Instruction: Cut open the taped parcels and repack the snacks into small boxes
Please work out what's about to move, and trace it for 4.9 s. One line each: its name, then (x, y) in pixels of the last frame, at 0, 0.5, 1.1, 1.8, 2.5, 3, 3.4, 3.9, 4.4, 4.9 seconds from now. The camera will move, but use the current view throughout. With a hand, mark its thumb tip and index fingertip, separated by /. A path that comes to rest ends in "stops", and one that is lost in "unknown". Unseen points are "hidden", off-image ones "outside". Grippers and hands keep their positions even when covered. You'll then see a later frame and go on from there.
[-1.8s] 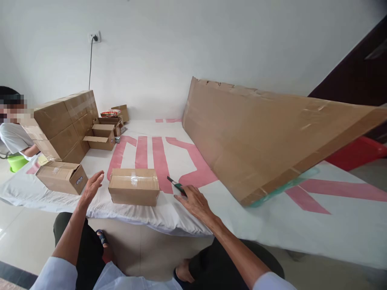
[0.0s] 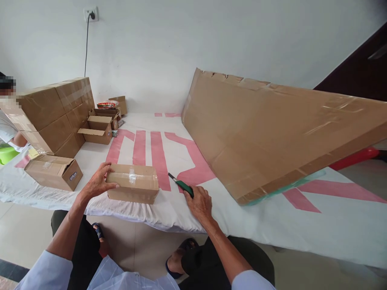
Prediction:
green utility knife: (184, 187) (184, 186) (184, 186) (195, 194) (174, 166) (133, 166) (133, 164) (129, 165) (128, 165) (133, 165)
left hand: (118, 185)/(114, 175) (119, 185)/(116, 175) (119, 185)/(116, 173) (120, 185)/(117, 173) (113, 175)/(111, 177) (110, 174)/(113, 175) (112, 176)/(113, 175) (113, 176)/(114, 171) (114, 175)/(115, 171) (115, 173)/(117, 170)
right hand: (186, 191)/(187, 189) (187, 190)/(187, 188) (186, 190)/(188, 187) (156, 177)/(153, 171) (178, 172)/(176, 176) (141, 165)/(146, 172) (142, 163)/(148, 170) (137, 164)/(141, 170) (137, 163)/(142, 168) (138, 164)/(149, 169)

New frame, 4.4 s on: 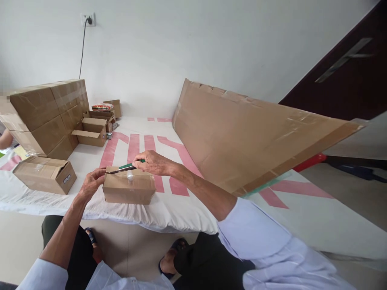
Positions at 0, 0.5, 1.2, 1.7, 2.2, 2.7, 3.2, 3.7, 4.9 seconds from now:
green utility knife: (127, 167) (132, 167) (142, 170) (152, 173) (159, 173) (180, 185) (181, 189) stops
small taped cardboard parcel: (129, 185) (130, 185) (131, 184) (133, 185) (133, 184) (135, 183) (131, 185) (131, 187) (150, 194)
white snack packet: hidden hidden hidden hidden hidden (134, 181) (134, 181) (130, 182) (157, 162)
left hand: (111, 178)/(112, 174) (112, 175)/(114, 173) (114, 176)/(116, 172) (114, 175)/(117, 171) (115, 175)/(119, 169) (114, 187)/(118, 164) (115, 194)/(115, 167) (116, 196)/(116, 167) (131, 180)/(131, 159)
right hand: (134, 165)/(139, 171) (136, 167)/(146, 172) (150, 170)/(158, 177) (154, 173)/(156, 180) (164, 173)/(164, 179) (183, 190)/(181, 187) (144, 197)/(142, 165) (139, 182)/(135, 178) (169, 145)/(167, 149)

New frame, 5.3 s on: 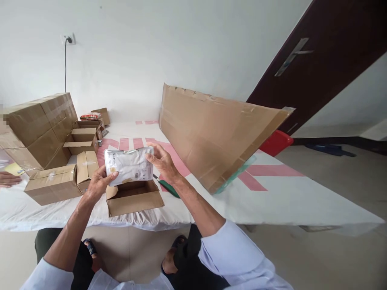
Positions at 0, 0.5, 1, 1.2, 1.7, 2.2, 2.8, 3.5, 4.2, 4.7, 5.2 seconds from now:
small taped cardboard parcel: (134, 197) (134, 197) (134, 197) (134, 197) (134, 197) (134, 197) (140, 169) (80, 153) (80, 158) stops
white snack packet: (129, 165) (105, 146) (105, 147) (105, 149) (129, 140) (147, 142) (156, 141) (131, 136) (88, 142) (85, 144) hidden
small taped cardboard parcel: (88, 170) (88, 170) (88, 170) (88, 170) (88, 180) (87, 192) (88, 188) stops
left hand: (119, 171)/(118, 170) (99, 156)/(98, 148) (98, 152)/(97, 147) (100, 153)/(99, 148) (101, 174)/(94, 168) (94, 200)/(103, 180) (121, 180)/(127, 182) (65, 165)/(64, 165) (71, 165)/(73, 164) (74, 165)/(73, 163) (75, 165)/(74, 162)
right hand: (143, 155)/(143, 149) (121, 146)/(121, 150) (116, 147)/(116, 149) (114, 149)/(117, 151) (139, 146)/(139, 145) (155, 150)/(155, 150) (165, 148)/(166, 148) (141, 142)/(141, 144) (97, 146)/(97, 145) (86, 148)/(87, 148) unknown

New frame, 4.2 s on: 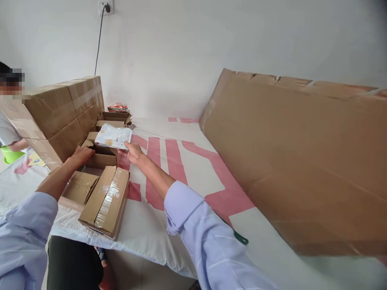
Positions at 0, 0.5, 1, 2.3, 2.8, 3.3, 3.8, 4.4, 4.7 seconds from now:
green utility knife: (235, 234) (235, 234) (235, 234) (235, 234) (235, 234) (235, 234) (217, 217) (230, 212) (207, 224)
small taped cardboard parcel: (102, 154) (101, 155) (103, 152) (110, 142) (107, 144) stops
white snack packet: (114, 137) (109, 137) hidden (106, 131) stops
small taped cardboard parcel: (106, 201) (106, 201) (106, 201) (106, 201) (106, 201) (106, 201) (130, 202) (150, 219) (149, 220)
left hand: (90, 159)/(93, 158) (93, 159)/(92, 156) (94, 159)/(94, 156) (100, 148)/(98, 142) (100, 180)/(95, 173) (106, 198)/(97, 182) (117, 213)/(116, 183) (120, 206)/(115, 200) (119, 207)/(117, 206)
right hand: (123, 142)/(122, 141) (109, 143)/(110, 142) unknown

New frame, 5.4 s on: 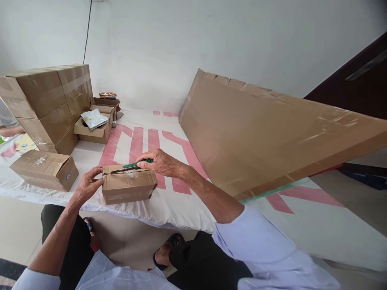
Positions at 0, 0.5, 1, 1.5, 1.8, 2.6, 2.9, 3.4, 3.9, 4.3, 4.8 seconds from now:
green utility knife: (132, 165) (129, 163) (135, 164) (140, 164) (143, 165) (147, 166) (145, 168) (151, 169) (158, 166) (149, 166) (146, 168)
left hand: (108, 178)/(109, 172) (108, 176)/(110, 171) (110, 175)/(111, 171) (108, 175)/(112, 171) (109, 176)/(113, 170) (110, 175)/(113, 171) (110, 175)/(114, 170) (113, 176)/(117, 171) stops

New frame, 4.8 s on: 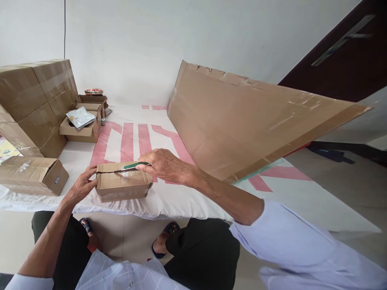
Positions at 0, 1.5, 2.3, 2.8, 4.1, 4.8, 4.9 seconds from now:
green utility knife: (132, 166) (170, 178) hidden hidden (177, 187) hidden hidden
purple tissue pack: hidden (119, 179) (119, 179) (118, 177) (126, 161) (120, 142) (118, 135)
left hand: (104, 178)/(108, 171) (102, 193)/(102, 161) (104, 191)/(107, 159) (109, 196)/(109, 158) unknown
right hand: (138, 165)/(143, 172) (168, 181)/(167, 173) (135, 187)/(131, 157) (125, 182)/(126, 178) (136, 146)/(135, 149) (130, 150)/(124, 135) (125, 143)/(121, 134)

